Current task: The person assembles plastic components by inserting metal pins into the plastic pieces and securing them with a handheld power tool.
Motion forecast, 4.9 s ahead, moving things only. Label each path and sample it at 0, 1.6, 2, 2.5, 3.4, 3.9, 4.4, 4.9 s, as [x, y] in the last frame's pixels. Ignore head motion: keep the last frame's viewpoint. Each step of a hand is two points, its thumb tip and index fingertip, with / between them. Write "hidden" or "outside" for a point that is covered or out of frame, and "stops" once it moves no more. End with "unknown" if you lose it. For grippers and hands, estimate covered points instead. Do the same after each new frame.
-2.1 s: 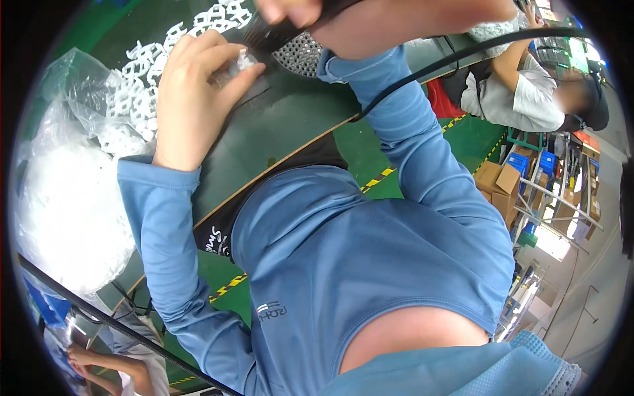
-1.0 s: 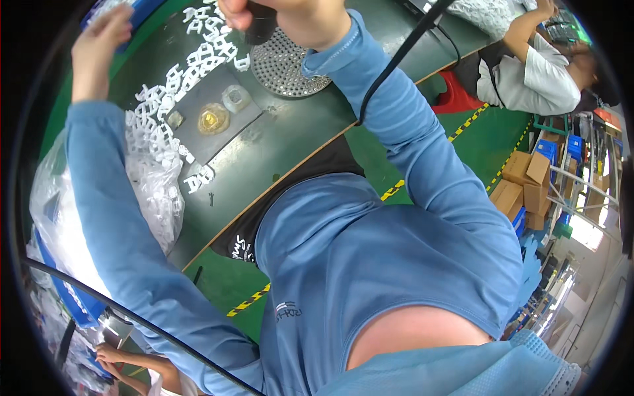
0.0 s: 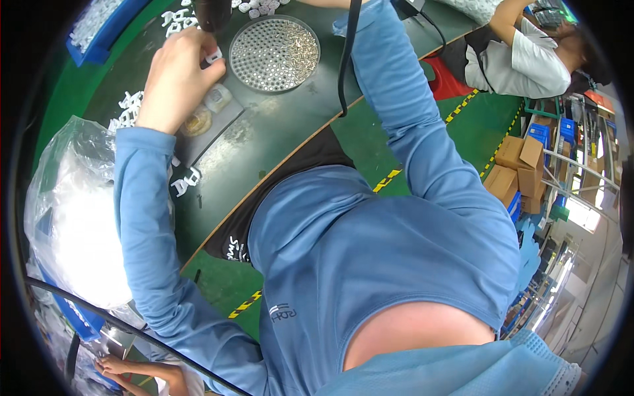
black electric screwdriver: [212, 12] hidden hidden hidden hidden hidden hidden [217, 66]
white plastic frame piece: [213, 56] [156, 79] [157, 82] [159, 78] [220, 87] [215, 93] stops
left hand: [215, 60]/[206, 48] [164, 82]/[151, 84] [162, 84]/[151, 87] [164, 84]/[152, 84] [157, 87]/[146, 64] [169, 87]/[166, 76] [224, 105]/[209, 88] [223, 102]/[209, 88]
right hand: outside [255, 60]/[283, 46] [208, 106]/[230, 74] [214, 85]/[229, 72] [237, 85]/[212, 73] [243, 94]/[216, 73] unknown

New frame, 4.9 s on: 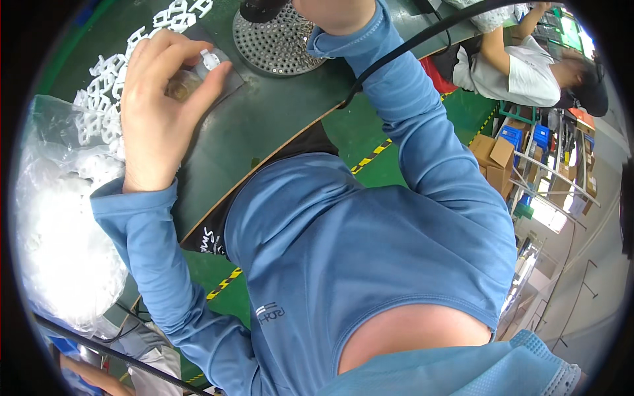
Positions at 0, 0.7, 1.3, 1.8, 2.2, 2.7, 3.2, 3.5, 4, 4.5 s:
black electric screwdriver: [262, 9] [266, 8] [243, 14] [242, 21] [220, 36] [235, 30] outside [271, 2] [270, 4] [247, 15]

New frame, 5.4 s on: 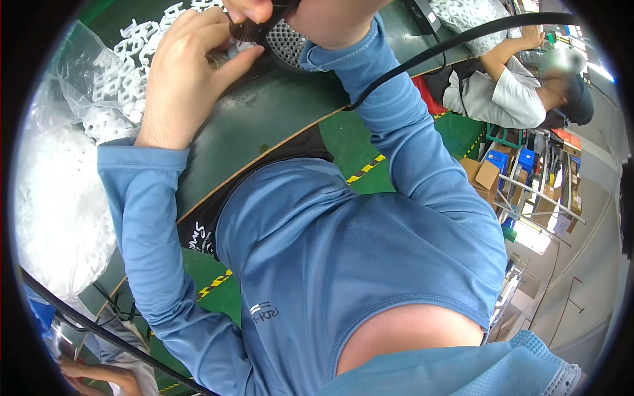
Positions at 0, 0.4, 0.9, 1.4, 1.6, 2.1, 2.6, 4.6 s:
black electric screwdriver: [263, 20] [286, 16] [292, 11] [288, 7] [275, 16] [267, 23] [256, 24] outside
left hand: [248, 48]/[227, 27] [247, 54]/[232, 25] [237, 42]/[234, 31] [246, 48]/[239, 22] [246, 52]/[233, 25] [249, 50]/[218, 44] [239, 52]/[215, 47] outside

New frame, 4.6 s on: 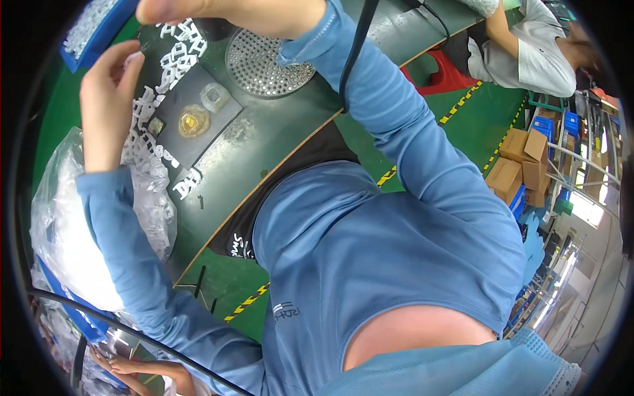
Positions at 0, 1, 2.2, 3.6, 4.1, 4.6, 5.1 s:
black electric screwdriver: [216, 28] [216, 16] hidden hidden [199, 32] [267, 6] [261, 12]
white plastic frame piece: [132, 58] [118, 89] [180, 80] [208, 85] stops
left hand: [138, 55]/[135, 40] [107, 93]/[116, 74] [167, 83]/[162, 51] [149, 134]/[93, 89] [147, 121]/[87, 74] [132, 118]/[74, 69] [140, 113]/[83, 65]

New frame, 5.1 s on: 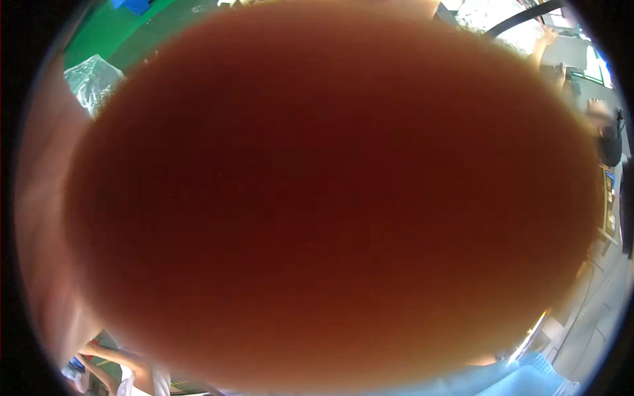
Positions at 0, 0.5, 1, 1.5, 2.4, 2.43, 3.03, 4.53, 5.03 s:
black electric screwdriver: [332, 18] [327, 22] [321, 26] [333, 16] [354, 0] outside [345, 4] outside [321, 3]
white plastic frame piece: [261, 73] [261, 73] [261, 73] [261, 73] [269, 61] [269, 61] [271, 63] [272, 56] [266, 62]
left hand: [192, 73]/outside [206, 61]/outside [254, 91]/[247, 22] [267, 92]/[263, 54] [272, 73]/[260, 50] [272, 73]/[259, 50] [274, 74]/[262, 55] [278, 71]/[270, 47] [275, 74]/[266, 53]

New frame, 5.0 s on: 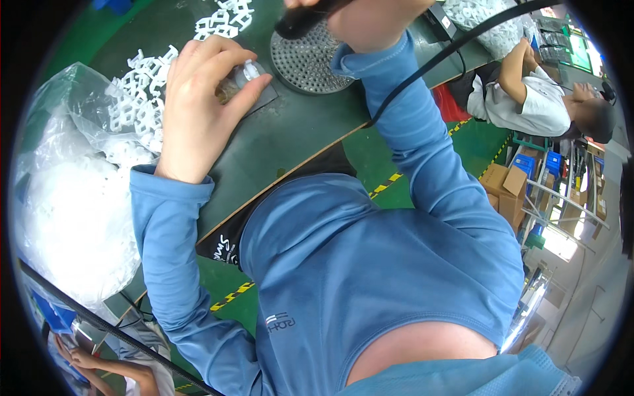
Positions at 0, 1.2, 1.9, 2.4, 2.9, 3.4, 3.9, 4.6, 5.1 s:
black electric screwdriver: [305, 17] [299, 47] [260, 69] [307, 26] [351, 1] outside outside [320, 11] outside
white plastic frame piece: [251, 69] [253, 79] [245, 89] [256, 84] [265, 80] [267, 63] [203, 40] hidden hidden
small white plastic cap: [253, 73] hidden hidden hidden hidden hidden [221, 31] hidden hidden
left hand: [259, 80]/[249, 59] [260, 86]/[241, 73] [257, 92]/[239, 77] [255, 93]/[237, 77] [278, 91]/[260, 79] [277, 80]/[266, 52] [217, 56]/[201, 1] outside [179, 20]/[176, 16]

